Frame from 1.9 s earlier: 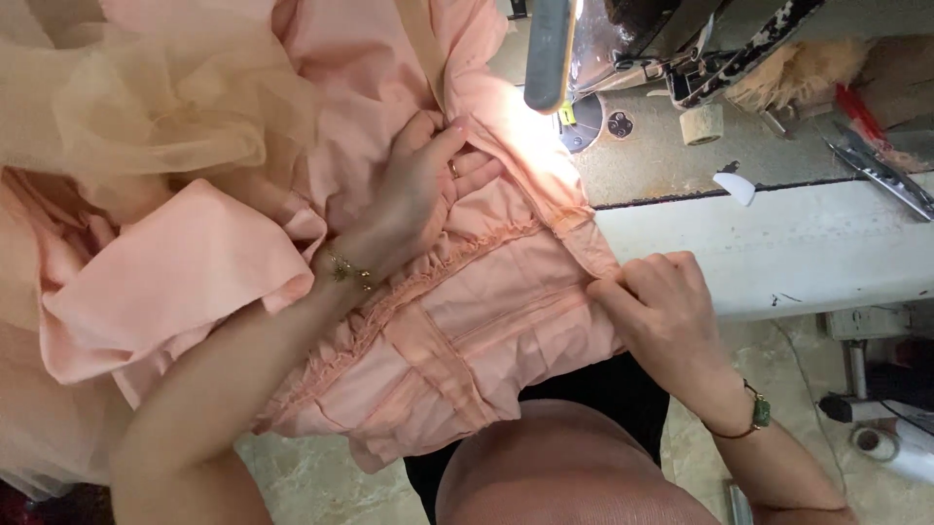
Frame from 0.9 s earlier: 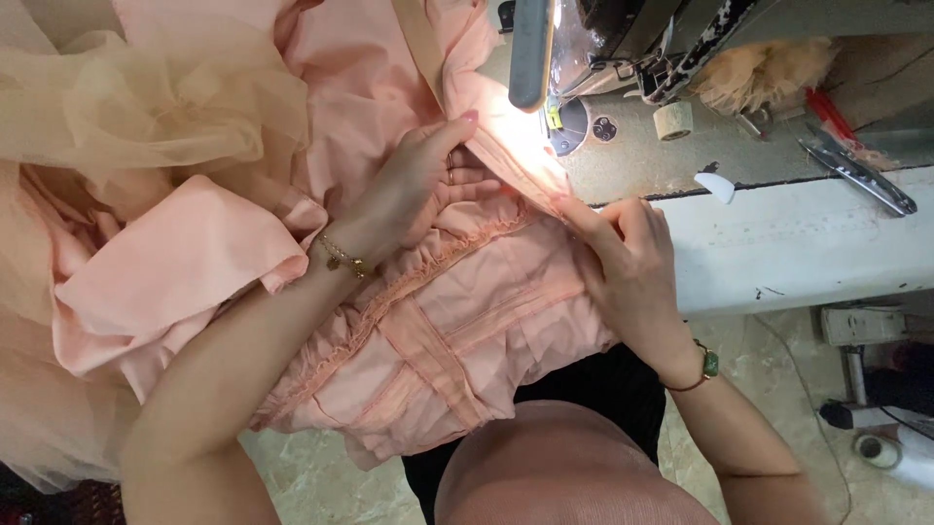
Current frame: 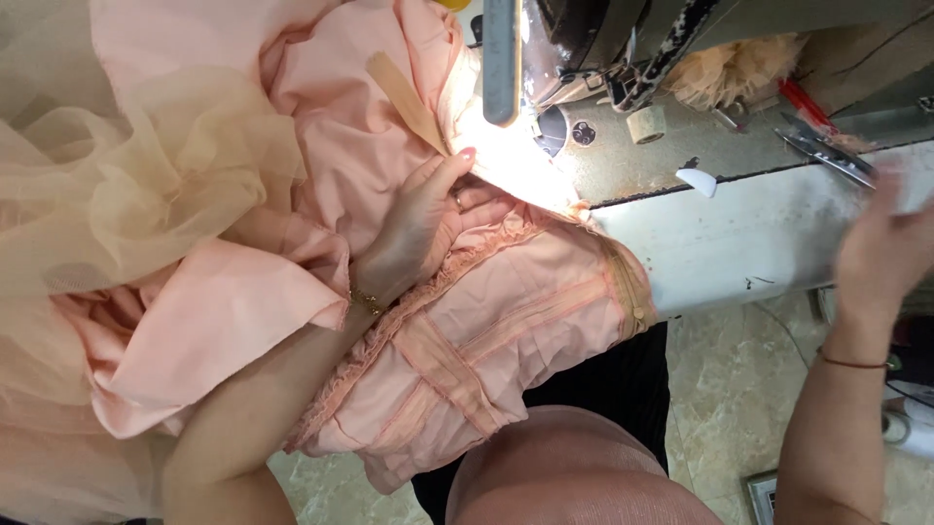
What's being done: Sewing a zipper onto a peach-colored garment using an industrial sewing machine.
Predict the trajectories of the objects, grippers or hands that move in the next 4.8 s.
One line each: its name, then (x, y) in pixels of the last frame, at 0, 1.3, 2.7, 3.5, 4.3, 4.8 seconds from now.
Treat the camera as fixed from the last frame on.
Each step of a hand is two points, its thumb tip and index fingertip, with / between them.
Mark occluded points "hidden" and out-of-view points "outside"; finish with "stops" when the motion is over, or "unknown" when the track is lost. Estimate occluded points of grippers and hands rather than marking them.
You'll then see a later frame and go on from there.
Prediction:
peach dress with tulle and zipper: (358, 211) (349, 216) (347, 223) (357, 235) stops
metal thread snips: (833, 157) (833, 157) (562, 290) hidden (531, 213) (531, 214)
left hand: (463, 152)/(486, 154) (473, 161)/(486, 167) (466, 156)/(481, 169) (456, 152)/(492, 171) (467, 163)/(510, 180) (466, 166)/(512, 180)
right hand: (884, 185)/(893, 175) (876, 210)/(916, 174) (556, 278)/(534, 253) (564, 263)/(531, 209) (510, 207)/(498, 174) (509, 203)/(499, 174)

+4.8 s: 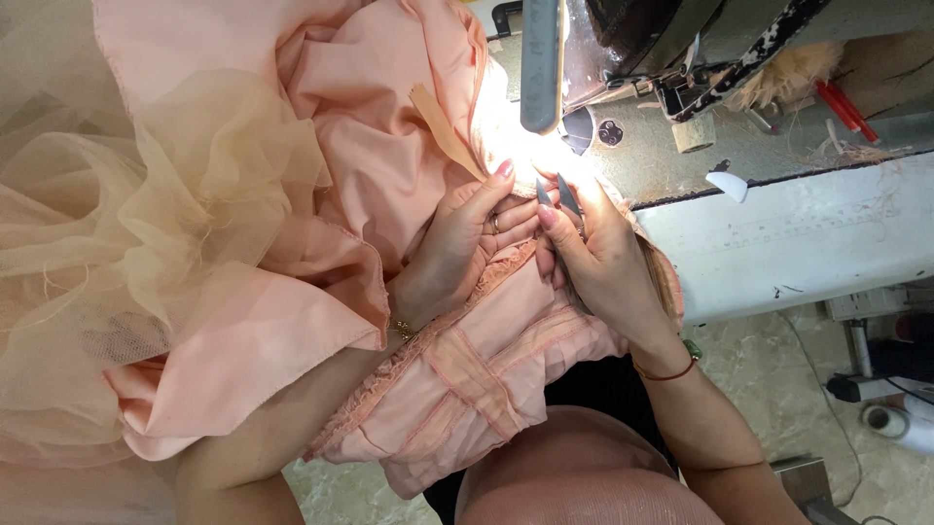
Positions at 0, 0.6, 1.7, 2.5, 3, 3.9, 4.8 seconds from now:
metal thread snips: (566, 219) (568, 216) (580, 230) (579, 230) (585, 239) (574, 241) (601, 215)
left hand: (500, 167)/(547, 182) (508, 170)/(552, 198) (502, 170)/(535, 197) (504, 170)/(550, 190) (506, 176)/(547, 197) (504, 176)/(546, 189) (510, 178)/(554, 191)
right hand: (545, 208)/(534, 176) (548, 203)/(541, 192) (564, 217)/(558, 205) (571, 207)/(558, 214) (582, 200)/(564, 208) (563, 214)/(556, 205) (562, 195)/(579, 197)

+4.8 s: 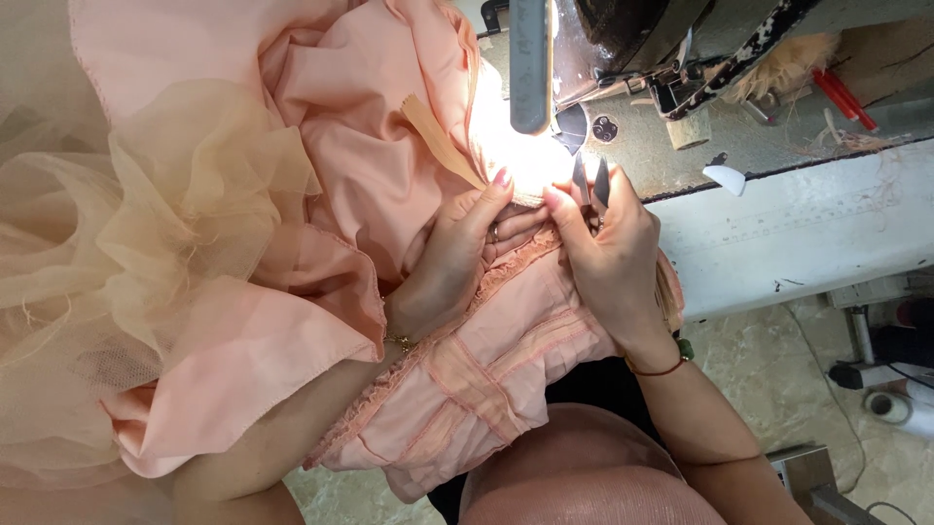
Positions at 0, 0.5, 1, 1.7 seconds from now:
metal thread snips: (593, 209) (598, 207) (590, 205) (615, 244)
right hand: (553, 190)/(569, 191) (567, 192)/(567, 201) (559, 191)/(572, 197) (602, 224)/(593, 198)

